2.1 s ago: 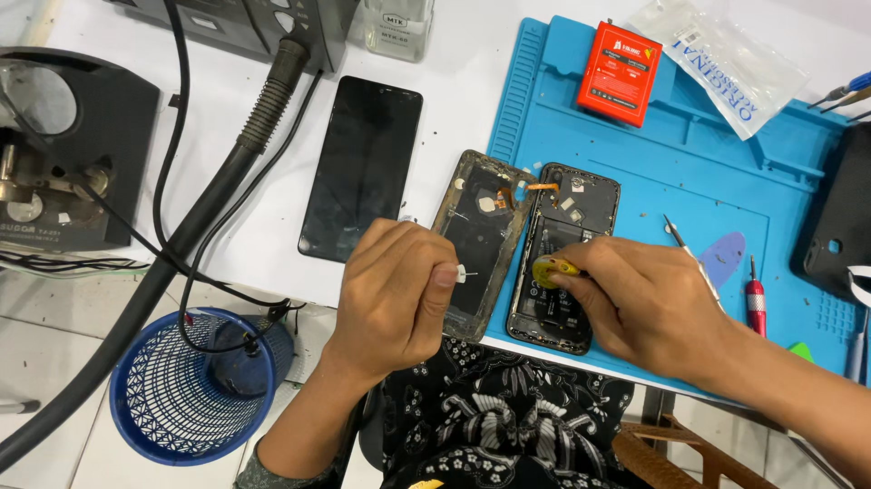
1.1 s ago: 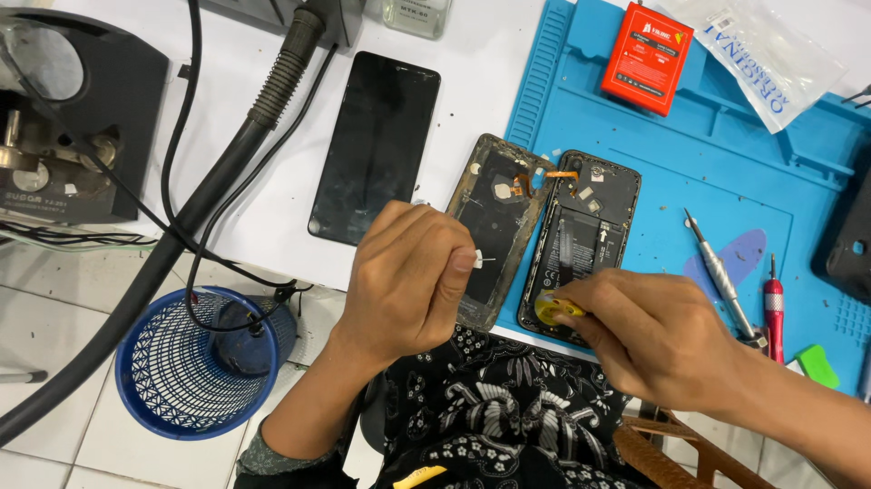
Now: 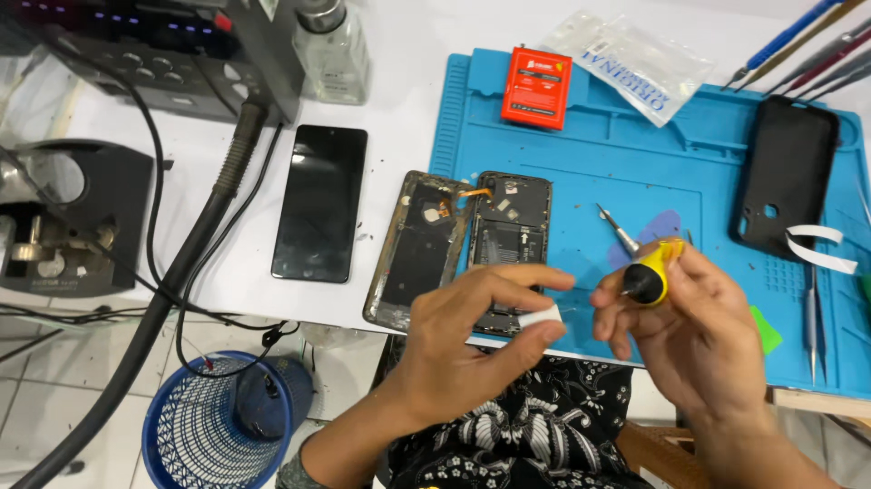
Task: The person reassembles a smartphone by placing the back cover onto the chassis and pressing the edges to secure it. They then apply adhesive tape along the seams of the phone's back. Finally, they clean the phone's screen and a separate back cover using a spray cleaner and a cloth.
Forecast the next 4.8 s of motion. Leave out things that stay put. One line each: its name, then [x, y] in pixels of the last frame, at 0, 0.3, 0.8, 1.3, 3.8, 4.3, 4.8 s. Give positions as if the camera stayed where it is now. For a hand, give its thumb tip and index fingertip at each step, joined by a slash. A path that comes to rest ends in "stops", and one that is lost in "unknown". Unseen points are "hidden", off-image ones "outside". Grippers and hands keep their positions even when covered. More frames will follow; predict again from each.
yellow glue tube: [651, 274] [655, 296] [663, 299] [661, 297] hidden hidden hidden
white glue cap: [539, 318] [609, 336] [618, 340] [610, 335] hidden hidden hidden
black phone back cover: [419, 250] [419, 250] [419, 250] [419, 250] [464, 196] [469, 206] [471, 211]
left hand: [559, 336]/[544, 315] [629, 357]/[609, 333] [639, 360]/[619, 339] [626, 353]/[613, 336] [463, 249]/[439, 237] [476, 258]/[432, 210] [490, 262]/[434, 215]
right hand: [671, 279]/[640, 285] [680, 293]/[652, 309] [687, 297]/[651, 307] [687, 300]/[649, 304] unknown

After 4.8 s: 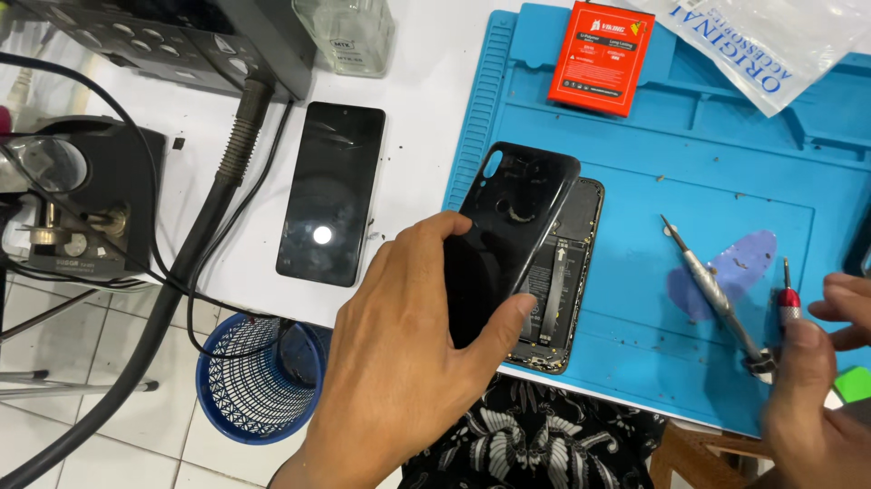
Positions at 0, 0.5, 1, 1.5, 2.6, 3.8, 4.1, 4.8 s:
black phone back cover: [506, 234] [577, 253] [585, 247] [574, 248] [570, 249] [560, 270] [580, 314] [603, 386]
smartphone chassis with battery: [555, 276] [555, 276] [555, 276] [555, 276] [555, 276] [550, 259] [572, 290] [590, 348]
left hand: [522, 306]/[461, 232] [602, 309]/[543, 242] [606, 300]/[546, 240] [601, 305]/[540, 242] [600, 309]/[541, 240] [589, 327]/[517, 230] [595, 378]/[482, 230] [587, 342]/[581, 303]
right hand: [800, 323]/[827, 293] [807, 332]/[846, 305] [723, 331]/[725, 304] [677, 286]/[681, 221] [741, 325]/[731, 220] [561, 289]/[554, 247] [603, 308]/[598, 262] [633, 363]/[702, 312]

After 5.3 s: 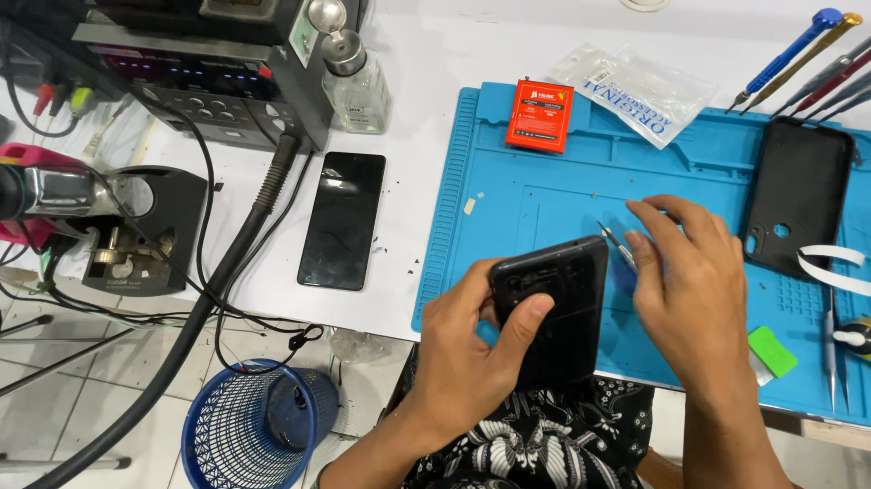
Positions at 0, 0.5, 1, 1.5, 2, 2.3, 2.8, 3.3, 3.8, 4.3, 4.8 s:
black phone back cover: [555, 310] [586, 339] [592, 352] [587, 343] [601, 354] [569, 328] [572, 284] [550, 249] [590, 240] [583, 233] [560, 237]
smartphone chassis with battery: [555, 310] [585, 339] [592, 352] [587, 343] [602, 354] [570, 328] [570, 284] [550, 248] [591, 240] [584, 233] [559, 236]
left hand: [543, 308]/[534, 292] [578, 343]/[573, 311] [562, 342]/[585, 324] [584, 317]/[569, 335] [574, 342]/[592, 310] [527, 299]/[551, 291] [526, 274]/[522, 310] [537, 290]/[534, 254] [420, 261]/[457, 252] [563, 315]/[561, 289] [540, 297]/[545, 283]
right hand: [637, 246]/[631, 213] [636, 300]/[621, 293] [632, 307]/[617, 313] [619, 305]/[606, 307] [645, 277]/[627, 289] [661, 292]/[623, 272] [625, 254]/[608, 274] [576, 302]/[569, 284] [617, 293]/[599, 260] [608, 290]/[600, 268] [593, 303]/[597, 282]

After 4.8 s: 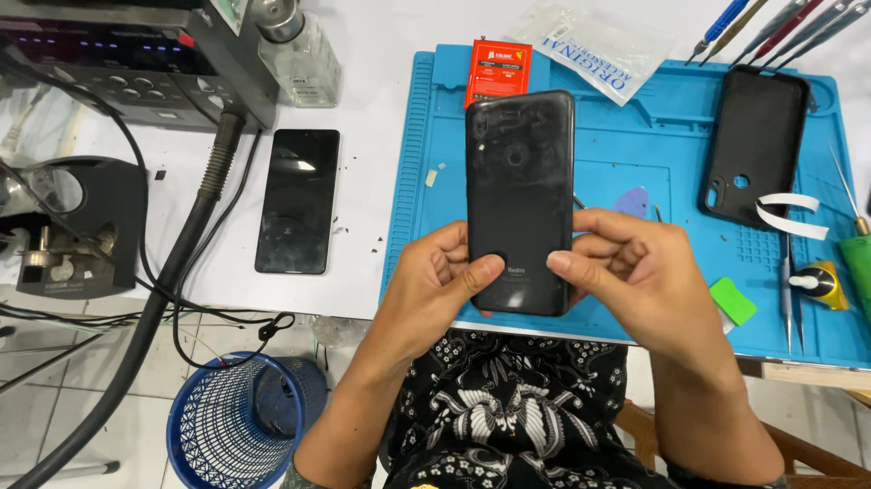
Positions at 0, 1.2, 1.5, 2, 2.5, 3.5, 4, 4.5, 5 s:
black phone back cover: [520, 204] [527, 224] [533, 209] [533, 198] [559, 242] hidden hidden hidden [485, 347]
smartphone chassis with battery: [520, 204] [527, 224] [533, 209] [533, 198] [559, 242] [484, 248] [485, 246] [468, 244] [482, 347]
pink tape dispenser: outside outside outside outside [254, 286] [443, 202] stops
left hand: [502, 268]/[508, 253] outside outside outside [213, 377]/[152, 331] [472, 222]/[461, 206] [468, 215]/[459, 207] [446, 214]/[443, 188] [519, 306]/[543, 271]
right hand: [556, 270]/[561, 248] [535, 206]/[506, 202] [542, 190]/[516, 192] [536, 186]/[513, 196] [577, 241]/[542, 226] [618, 231]/[576, 200] [544, 242]/[530, 225] [598, 209]/[603, 187] [544, 280]/[512, 256]

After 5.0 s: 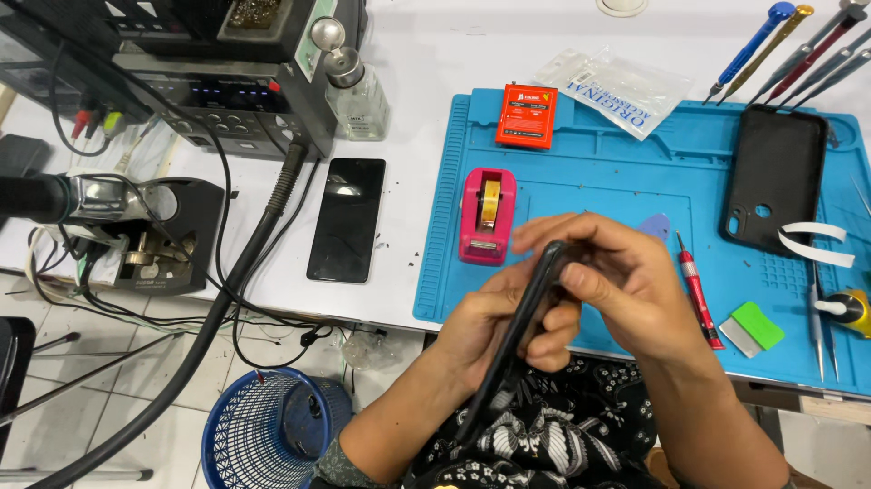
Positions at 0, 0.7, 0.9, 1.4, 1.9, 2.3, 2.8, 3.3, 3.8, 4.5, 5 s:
black phone back cover: [517, 340] [542, 321] [553, 322] [426, 273] [402, 270] [433, 275] [427, 271] [432, 272] [448, 313] [471, 313] [470, 316]
smartphone chassis with battery: [514, 340] [542, 321] [553, 322] [426, 273] [402, 270] [433, 275] [427, 271] [432, 272] [448, 313] [471, 313] [470, 316]
left hand: [548, 305]/[571, 276] [518, 294]/[533, 287] [524, 312]/[538, 295] [418, 261]/[396, 254] [390, 251]/[382, 229] [415, 255]/[411, 233] [409, 249]/[404, 229] [415, 250]/[410, 230] [446, 269]/[447, 240] [477, 292]/[444, 280] [479, 302]/[443, 284]
right hand: [570, 276]/[542, 260] [579, 279]/[569, 271] [582, 293]/[572, 288] [578, 219]/[573, 167] [485, 265]/[516, 194] [517, 237]/[520, 235] [530, 247]/[528, 262] [531, 254]/[543, 265] [543, 279]/[545, 287] [508, 280]/[510, 272] [505, 285]/[512, 278]

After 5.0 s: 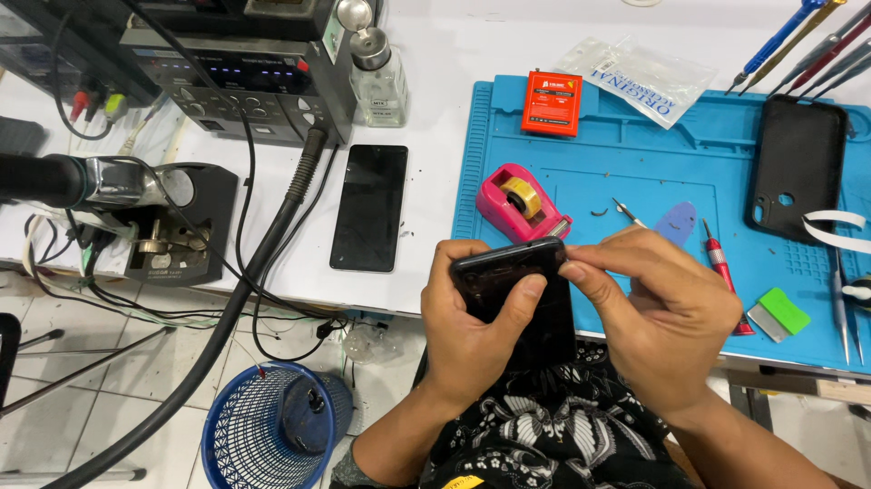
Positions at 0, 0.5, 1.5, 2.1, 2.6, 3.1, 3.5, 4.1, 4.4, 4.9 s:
black phone back cover: [524, 302] [523, 308] [542, 332] [540, 341] [485, 276] [469, 224] [458, 218] stops
smartphone chassis with battery: [524, 302] [523, 308] [542, 332] [540, 341] [485, 276] [469, 224] [458, 218] stops
left hand: [534, 287]/[493, 269] [528, 287]/[491, 268] [531, 298]/[504, 274] [533, 290]/[521, 272] [507, 282]/[462, 225] [481, 233]/[444, 188] [500, 245]/[423, 184] [497, 249]/[413, 189] [497, 249]/[421, 191] [502, 253]/[425, 199]
right hand: [566, 269]/[574, 261] [559, 291]/[554, 264] [613, 254]/[564, 290] [592, 259]/[571, 299] [535, 320]/[536, 304] [571, 238]/[554, 229] [560, 228]/[556, 222] [569, 244]/[573, 249] [573, 243]/[589, 246] [562, 287]/[562, 289]

